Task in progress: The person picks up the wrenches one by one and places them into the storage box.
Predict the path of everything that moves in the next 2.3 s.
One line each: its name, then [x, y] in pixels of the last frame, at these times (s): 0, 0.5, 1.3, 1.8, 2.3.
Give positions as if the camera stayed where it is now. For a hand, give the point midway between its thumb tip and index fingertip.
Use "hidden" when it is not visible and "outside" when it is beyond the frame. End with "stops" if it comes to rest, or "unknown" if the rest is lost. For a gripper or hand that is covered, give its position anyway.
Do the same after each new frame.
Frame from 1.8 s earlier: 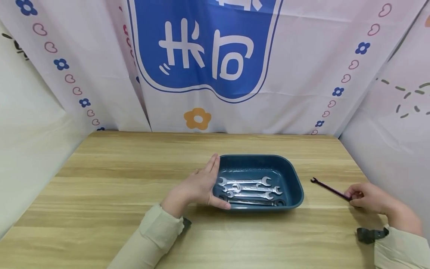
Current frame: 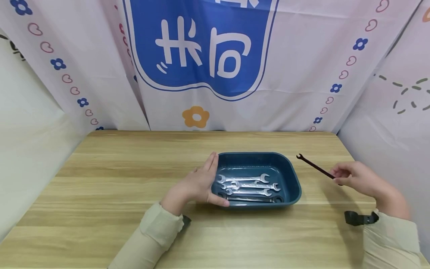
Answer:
dark purple wrench: [319, 169] [302, 163] [256, 168] [246, 174] [243, 174]
right hand: [326, 178] [309, 171] [265, 170] [253, 174] [249, 174]

